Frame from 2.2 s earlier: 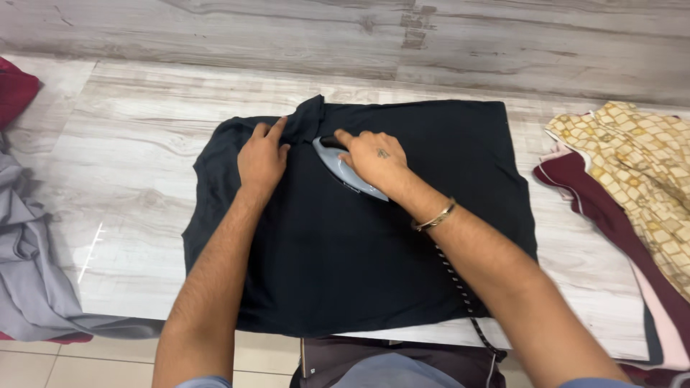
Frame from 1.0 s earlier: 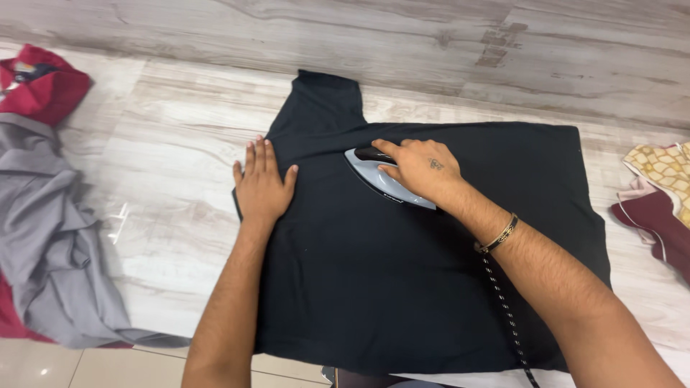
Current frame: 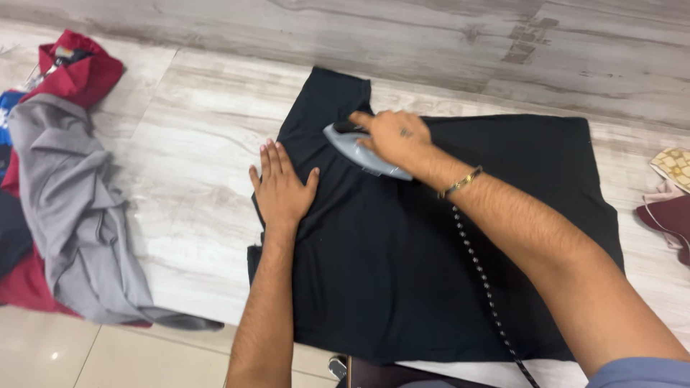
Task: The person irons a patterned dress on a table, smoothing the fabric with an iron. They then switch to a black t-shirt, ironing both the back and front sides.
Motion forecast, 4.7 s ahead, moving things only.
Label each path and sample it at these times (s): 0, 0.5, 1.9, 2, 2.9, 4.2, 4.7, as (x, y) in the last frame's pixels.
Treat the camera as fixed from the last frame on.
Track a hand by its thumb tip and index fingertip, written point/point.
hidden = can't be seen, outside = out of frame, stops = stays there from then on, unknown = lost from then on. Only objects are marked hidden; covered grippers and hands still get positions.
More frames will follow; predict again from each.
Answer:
grey-blue and black iron: (367, 152) (332, 118) (336, 102) (336, 110) (333, 200) (385, 214) (457, 203)
left hand: (316, 169)/(275, 142) (320, 174)/(273, 148) (304, 169)/(260, 146) (294, 166)/(261, 144) (292, 143)/(275, 119) (295, 146)/(276, 123) (303, 147)/(273, 118)
right hand: (355, 140)/(352, 113) (318, 109)/(316, 85) (325, 96)/(333, 85) unknown

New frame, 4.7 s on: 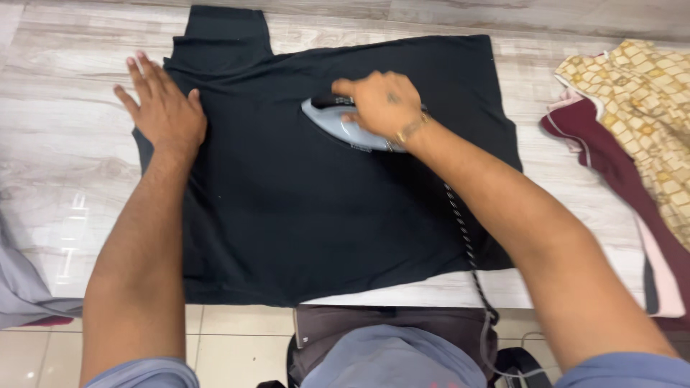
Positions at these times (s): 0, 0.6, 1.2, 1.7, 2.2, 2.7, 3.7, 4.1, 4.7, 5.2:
grey-blue and black iron: (354, 124) (399, 141) (423, 194) (453, 104) (471, 227) (349, 96) (551, 108) (581, 166) (593, 183) (592, 186)
left hand: (200, 91)/(157, 61) (296, 119)/(269, 91) (290, 121)/(261, 92) (293, 117)/(266, 89) (285, 122)/(256, 95) (299, 82)/(283, 56) (294, 105)/(279, 82) (286, 174)/(276, 154) (209, 286)/(144, 305) (232, 291)/(235, 289)
right hand: (340, 125)/(332, 96) (398, 142)/(391, 119) (422, 197)/(403, 176) (443, 102)/(442, 70) (478, 233)/(456, 205) (349, 84)/(340, 40) (549, 117)/(570, 91) (542, 190)/(589, 171) (557, 212)/(612, 206) (468, 230)/(504, 204)

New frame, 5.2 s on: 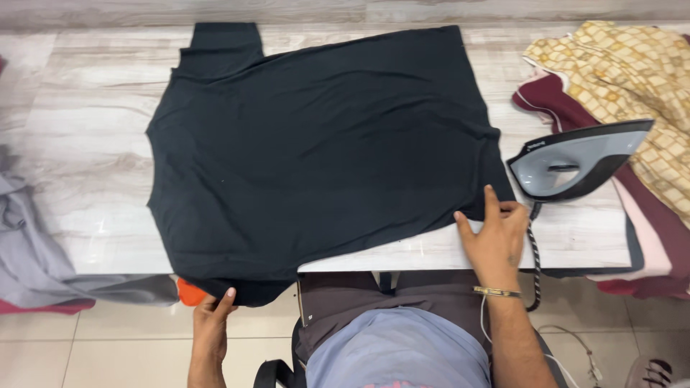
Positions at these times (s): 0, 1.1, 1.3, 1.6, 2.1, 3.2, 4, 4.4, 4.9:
black t-shirt with shark print: (323, 156) (297, 179) (337, 150) (334, 140) (324, 129) (324, 116) stops
grey-blue and black iron: (575, 162) (575, 162) (575, 162) (575, 162) (575, 162) (566, 142) (216, 174) (217, 157) (217, 160)
left hand: (230, 289)/(233, 288) (66, 89)/(71, 77) (163, 31)/(141, 19) (247, 68)/(216, 43) (248, 31)/(224, 7) (239, 166)/(220, 146) (160, 173)/(161, 152) (160, 174)/(159, 147) (161, 179)/(165, 151)

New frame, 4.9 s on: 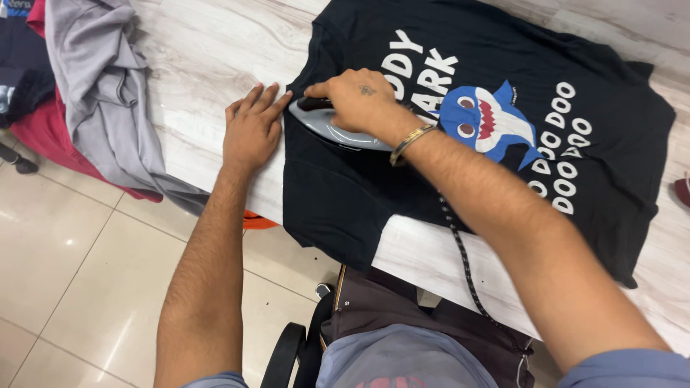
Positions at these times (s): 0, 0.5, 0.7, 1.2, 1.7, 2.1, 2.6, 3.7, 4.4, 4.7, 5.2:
grey-blue and black iron: (340, 125) (339, 142) (338, 156) (361, 181) (341, 191) (329, 232) (396, 186) (676, 240) (440, 78) (601, 109) outside
left hand: (275, 119)/(288, 91) (289, 117)/(286, 92) (295, 123)/(285, 91) (292, 120)/(284, 91) (287, 115)/(281, 84) (282, 112)/(279, 81) (306, 108)/(305, 64) (370, 148)/(346, 110) (354, 121)/(341, 86) (355, 122)/(342, 87) (326, 126)/(318, 100)
right hand: (336, 120)/(306, 95) (337, 143)/(304, 121) (338, 154)/(303, 135) (363, 174)/(326, 155) (343, 179)/(307, 164) (329, 216)/(292, 209) (389, 169)/(385, 125) (680, 208)/outside (447, 59)/(442, 30) (612, 85)/(623, 60) outside

